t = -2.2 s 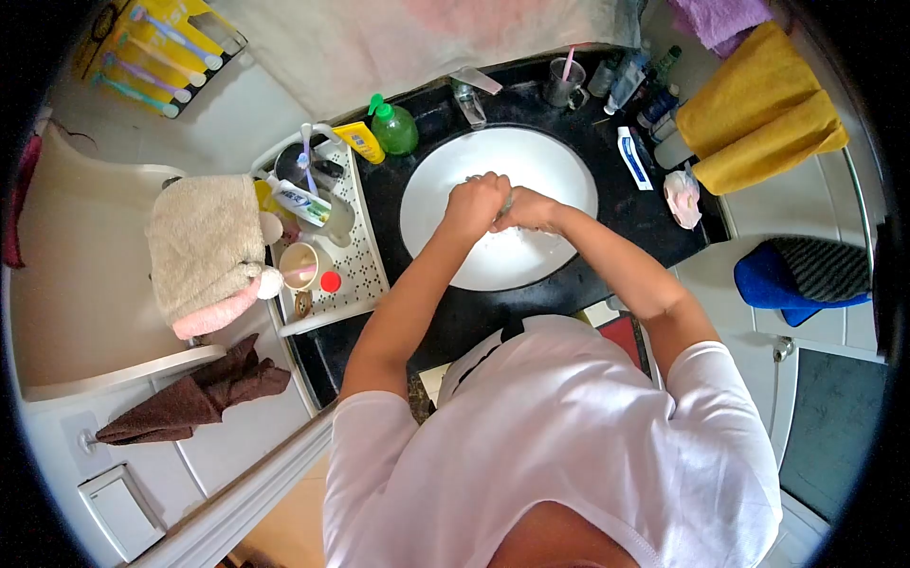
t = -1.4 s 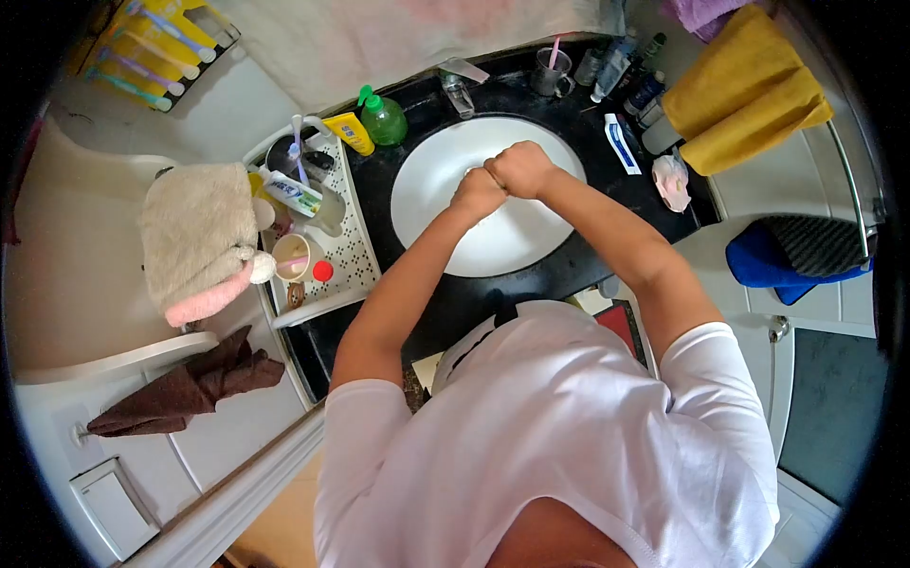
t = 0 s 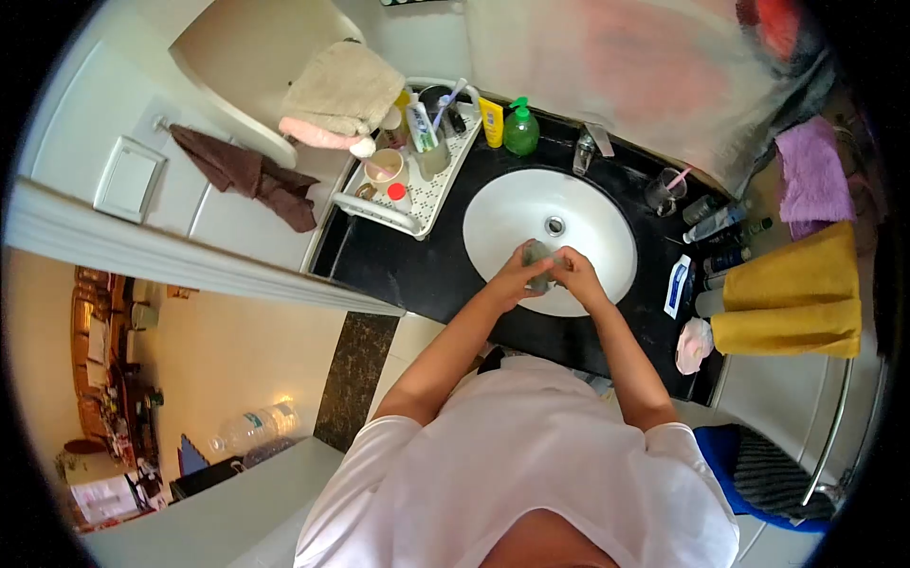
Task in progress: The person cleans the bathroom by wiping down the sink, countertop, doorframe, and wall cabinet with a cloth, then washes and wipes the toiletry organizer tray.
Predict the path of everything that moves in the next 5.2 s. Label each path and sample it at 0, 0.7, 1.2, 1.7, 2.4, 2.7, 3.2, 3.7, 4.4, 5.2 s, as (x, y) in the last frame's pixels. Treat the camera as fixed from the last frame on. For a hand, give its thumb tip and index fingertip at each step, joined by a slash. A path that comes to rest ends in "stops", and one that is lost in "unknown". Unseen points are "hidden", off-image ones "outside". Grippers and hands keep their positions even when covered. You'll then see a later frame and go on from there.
gray-green cleaning cloth: (537, 266) (512, 268) (388, 295) (313, 323) (249, 258) (180, 227) (175, 207) (178, 177) (174, 196) (174, 196)
left hand: (549, 258)/(538, 250) (476, 296)/(488, 279) (387, 303)/(374, 281) (297, 332)/(294, 327) (233, 297)/(211, 287) (162, 266)/(131, 270) (163, 270)/(136, 269) (166, 268)/(137, 271) stops
right hand: (549, 263)/(548, 260) (536, 247)/(525, 240) (389, 282)/(399, 286) (308, 280)/(314, 270) (255, 251)/(254, 236) (187, 260)/(170, 224) (185, 232)/(177, 199) (175, 210)/(166, 183) (178, 232)/(164, 203) (174, 237)/(155, 205)

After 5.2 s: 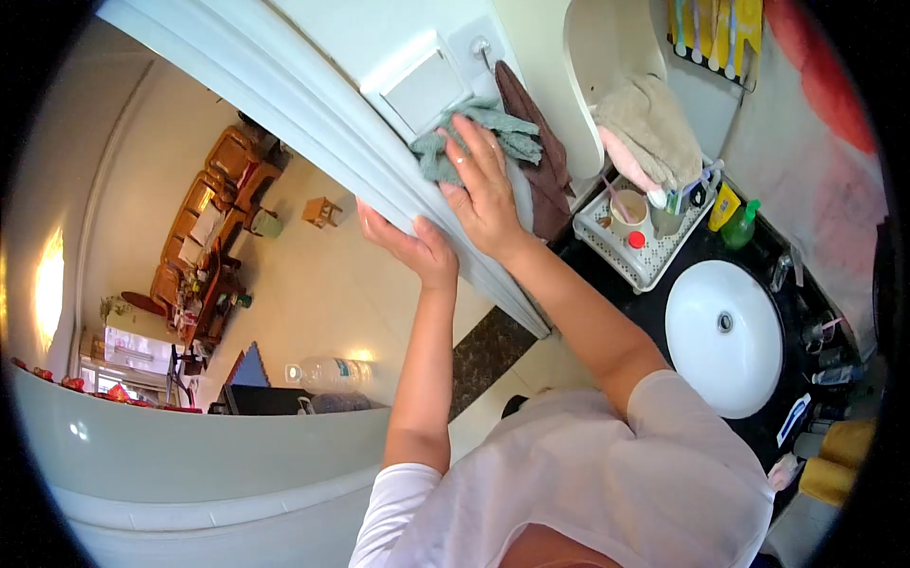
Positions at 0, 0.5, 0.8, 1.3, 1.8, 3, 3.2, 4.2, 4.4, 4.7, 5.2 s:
gray-green cleaning cloth: (472, 141) (483, 205) (497, 229) (495, 164) (474, 174) (505, 235) (510, 243) (520, 265) (541, 259) (515, 281) (520, 270)
left hand: (421, 215)/(363, 200) (424, 217)/(364, 199) (427, 219)/(368, 199) (429, 221)/(370, 202) (429, 222)/(369, 202) (430, 225)/(373, 206) (429, 225)/(372, 207) (449, 239)/(398, 207) (444, 240)/(395, 207) (441, 240)/(390, 212) (445, 237)/(388, 213)
right hand: (445, 186)/(442, 138) (483, 218)/(489, 195) (491, 242)/(492, 228) (485, 174)/(493, 160) (468, 185)/(479, 171) (489, 244)/(504, 236) (495, 248)/(507, 242) (512, 268)/(522, 260) (535, 251)/(545, 245) (513, 280)/(517, 271) (521, 281)/(522, 267)

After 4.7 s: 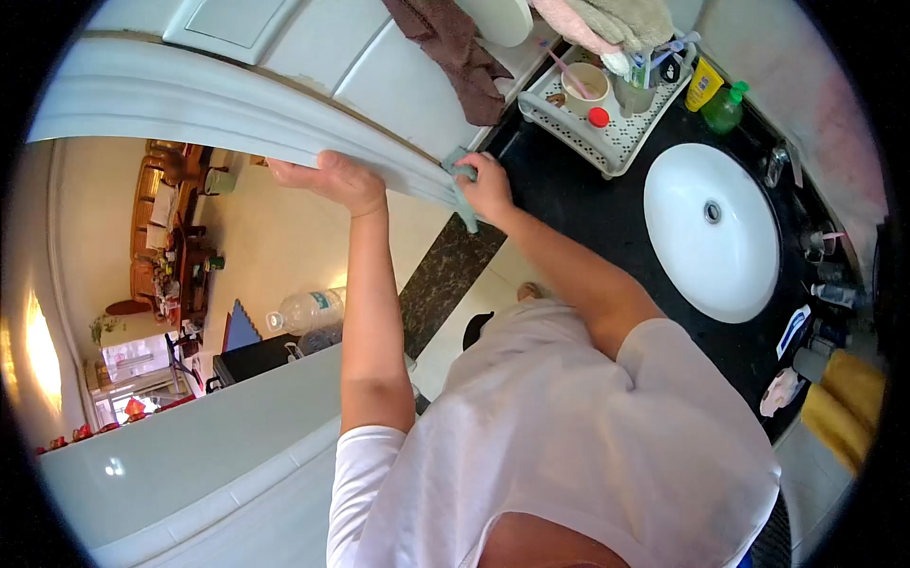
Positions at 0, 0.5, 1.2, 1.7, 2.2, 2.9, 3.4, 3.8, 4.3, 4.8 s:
gray-green cleaning cloth: (459, 179) (464, 166) (491, 136) (489, 138) (480, 153) (477, 189) (471, 201) (441, 180) (361, 155) (189, 140)
left hand: (327, 157)/(272, 142) (331, 152)/(271, 144) (332, 158)/(276, 143) (334, 159)/(275, 145) (334, 156)/(278, 147) (335, 162)/(279, 145) (337, 159)/(279, 144) (341, 161)/(281, 144) (334, 195)/(313, 173) (230, 206)/(186, 168)
right hand: (457, 178)/(460, 167) (466, 177)/(466, 161) (503, 146)/(495, 128) (500, 151)/(494, 141) (490, 167)/(483, 152) (478, 182)/(488, 162) (472, 198)/(476, 178) (436, 182)/(443, 158) (372, 161)/(343, 159) (243, 147)/(189, 121)

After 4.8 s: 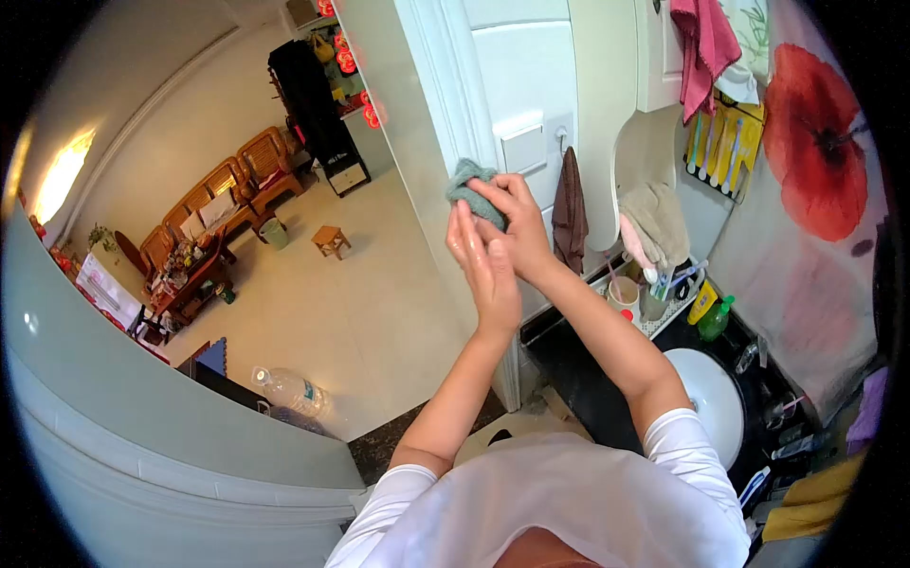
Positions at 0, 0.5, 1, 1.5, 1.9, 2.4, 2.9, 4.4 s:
gray-green cleaning cloth: (473, 192) (466, 167) (449, 242) (561, 194) (534, 125) (548, 119) (510, 107) outside
left hand: (498, 240)/(459, 202) (491, 189)/(490, 155) (459, 249)/(442, 228) (515, 206)/(482, 167) (517, 163)/(425, 133) (511, 161)/(429, 132) (491, 162)/(427, 133) (462, 87)/(398, 55)
right hand: (481, 220)/(471, 182) (537, 195)/(533, 165) (499, 224)/(493, 202) (574, 182)/(570, 156) (543, 142)/(523, 126) (559, 136)/(539, 116) (525, 129)/(502, 102) outside

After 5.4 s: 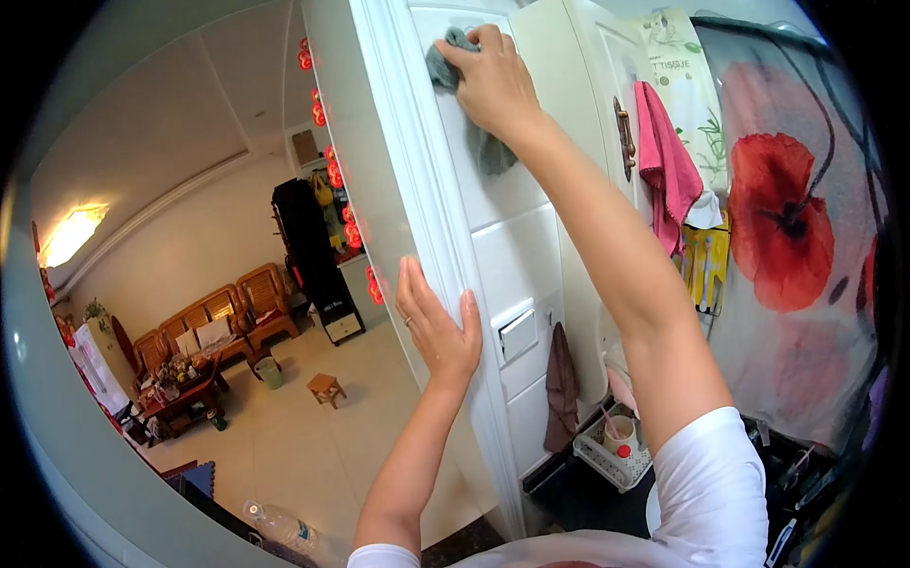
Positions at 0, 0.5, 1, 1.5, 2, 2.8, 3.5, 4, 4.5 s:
gray-green cleaning cloth: (451, 64) (443, 56) (452, 90) (410, 65) (407, 62) (394, 10) (429, 12) (442, 39) (416, 36)
right hand: (468, 70)/(444, 50) (465, 59)/(438, 41) (467, 107)/(449, 74) (430, 72)/(404, 51) (429, 65)/(409, 47) (412, 21)/outside (449, 24)/(415, 2) (453, 35)/(427, 9) (440, 52)/(414, 24)

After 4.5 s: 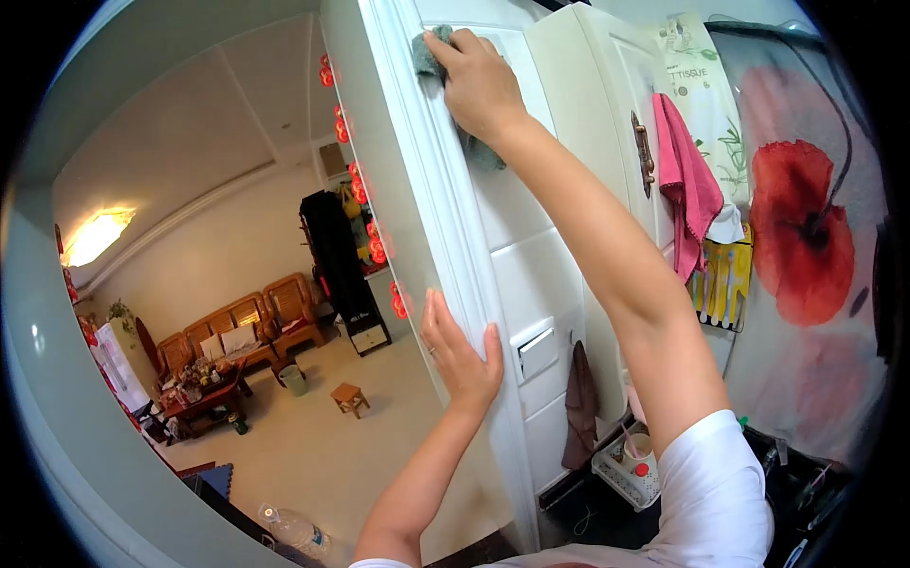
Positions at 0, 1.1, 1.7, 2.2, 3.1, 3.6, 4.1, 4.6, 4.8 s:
gray-green cleaning cloth: (431, 55) (435, 70) (514, 283) (602, 423) (631, 537) (626, 534) (627, 533) (619, 527) (620, 527)
thin green string: (582, 521) (582, 521) (582, 521) (582, 521) (586, 524) (615, 509) (631, 449) (634, 260) (588, 128)
left hand: (489, 327)/(435, 296) (489, 327)/(435, 296) (496, 325)/(443, 297) (511, 351)/(459, 319) (577, 523)/(575, 521) (614, 505)/(612, 504) (624, 449)/(625, 443) (588, 255)/(596, 245) (528, 112)/(536, 109)
right hand: (455, 71)/(428, 43) (455, 79)/(429, 49) (526, 284)/(515, 267) (619, 436)/(603, 424) (626, 550)/(616, 537) (619, 546)/(611, 533) (622, 544)/(613, 533) (615, 535)/(608, 526) (616, 534)/(608, 526)

